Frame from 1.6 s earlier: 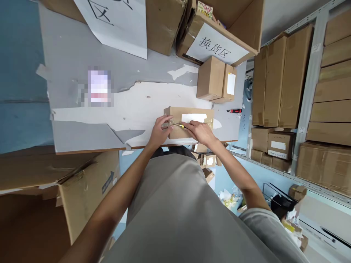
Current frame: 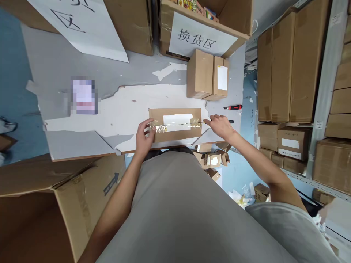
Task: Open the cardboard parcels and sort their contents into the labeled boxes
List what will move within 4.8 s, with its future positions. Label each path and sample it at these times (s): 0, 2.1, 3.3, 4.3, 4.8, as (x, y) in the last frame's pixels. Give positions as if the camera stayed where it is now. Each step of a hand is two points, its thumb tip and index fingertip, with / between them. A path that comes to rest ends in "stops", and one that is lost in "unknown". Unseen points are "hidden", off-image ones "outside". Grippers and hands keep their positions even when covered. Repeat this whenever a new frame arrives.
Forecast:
yellow and black utility knife: (229, 121) (205, 125) (161, 138) (159, 141) (167, 149)
left hand: (155, 127)/(153, 121) (159, 126)/(157, 123) (159, 118)/(159, 113) (158, 118)/(158, 113) (159, 116)/(156, 112)
right hand: (212, 123)/(206, 122) (194, 126)/(199, 130) (160, 144)/(160, 140) (163, 148)/(162, 147) (171, 154)/(169, 144)

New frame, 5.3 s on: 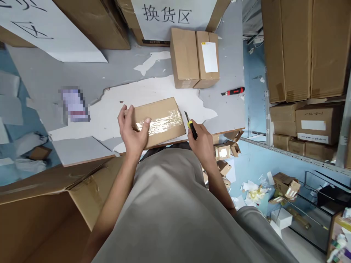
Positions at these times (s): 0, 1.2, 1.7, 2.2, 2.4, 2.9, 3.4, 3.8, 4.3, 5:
taped cardboard parcel: (159, 123) (158, 122) (158, 123) (159, 123) (149, 125) (137, 129) (167, 122) (161, 128) (161, 123) (161, 121)
yellow and black utility knife: (192, 128) (185, 130) (184, 123) (188, 133) (200, 124) (175, 121) (195, 115) (180, 122) (153, 129) (145, 127)
left hand: (152, 120)/(136, 104) (147, 118)/(133, 105) (150, 120)/(134, 106) (149, 121)/(134, 107) (137, 123)/(121, 107) (104, 133)/(96, 127) (141, 120)/(146, 119) (145, 136)/(142, 124) (146, 133)/(143, 120) (144, 131)/(142, 119)
right hand: (191, 129)/(188, 119) (187, 136)/(188, 125) (186, 130)/(187, 124) (189, 139)/(189, 135) (196, 126)/(193, 128) (173, 117)/(174, 121) (193, 118)/(192, 119) (177, 124)/(176, 115) (153, 134)/(154, 128) (152, 129)/(149, 126)

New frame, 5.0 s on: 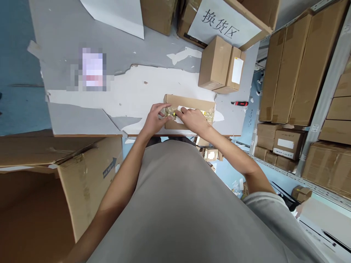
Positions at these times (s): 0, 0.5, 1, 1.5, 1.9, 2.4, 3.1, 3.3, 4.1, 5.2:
taped cardboard parcel: (189, 112) (188, 113) (186, 113) (176, 112) (182, 113) (190, 114) (194, 116) (193, 115) (194, 119) (192, 116)
yellow and black utility knife: (177, 113) (231, 117) (246, 116) (236, 115) (230, 122) (227, 112) (192, 121) (177, 121) (172, 131) (245, 125)
left hand: (172, 117)/(171, 105) (170, 115)/(168, 104) (169, 114)/(165, 104) (160, 111)/(152, 103) (158, 112)/(152, 102) (171, 111)/(169, 105) (181, 105)/(181, 97) (180, 105)/(181, 98) (179, 107)/(181, 101) (188, 104)/(176, 94)
right hand: (185, 116)/(178, 113) (215, 117)/(210, 118) (226, 118)/(218, 118) (215, 112)/(213, 115) (209, 116)/(208, 118) (211, 113)/(211, 114) (190, 126)/(189, 120) (181, 128)/(180, 122) (181, 135)/(180, 133) (218, 129)/(214, 122)

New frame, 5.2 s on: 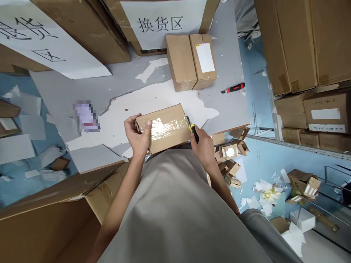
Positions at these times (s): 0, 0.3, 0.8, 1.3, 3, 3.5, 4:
taped cardboard parcel: (163, 129) (162, 126) (161, 127) (166, 128) (150, 129) (164, 123) (162, 121)
yellow and black utility knife: (193, 131) (195, 125) (187, 120) (172, 131) (185, 133) stops
left hand: (150, 120)/(138, 115) (149, 118)/(136, 114) (150, 117)/(136, 115) (151, 120)/(141, 116) (113, 132)/(115, 138) (135, 123)/(137, 126) (143, 138)/(144, 142)
right hand: (194, 133)/(191, 126) (192, 131)/(189, 122) (191, 136)/(190, 123) (195, 138)/(195, 131) (185, 111)/(177, 116) (189, 113)/(186, 112) (184, 115)/(186, 103)

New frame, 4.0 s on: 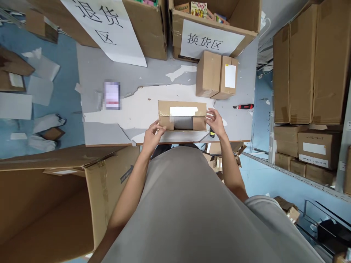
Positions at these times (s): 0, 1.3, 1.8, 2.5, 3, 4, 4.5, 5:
green and white product box: hidden (184, 116) (184, 116) (184, 116) (184, 116) (181, 117) stops
white foam wrapping: (184, 123) (184, 123) (184, 123) (192, 123) (185, 125) (185, 130) stops
left hand: (164, 126)/(162, 131) (167, 130)/(158, 108) (156, 120)/(154, 116) (188, 132)/(189, 124) (177, 131)/(178, 131) (178, 131)/(179, 135) (179, 133)/(181, 136) (177, 131)/(179, 134)
right hand: (202, 117)/(205, 108) (197, 119)/(194, 112) (215, 121)/(215, 116) (207, 126)/(208, 121) (195, 129)/(189, 124) (188, 121)/(188, 121) (179, 122)/(183, 113) unknown

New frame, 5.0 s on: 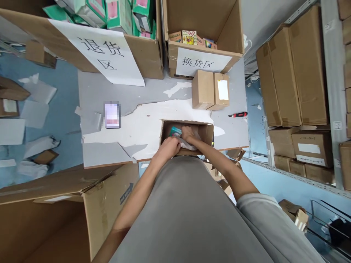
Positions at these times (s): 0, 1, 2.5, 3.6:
green and white product box: (180, 130) (193, 135) (216, 134) (238, 134)
white foam wrapping: (185, 143) hidden (175, 129) (175, 129)
left hand: (180, 144)/(181, 147) (180, 137)/(179, 128) (221, 138)/(207, 133) (245, 148)/(238, 142)

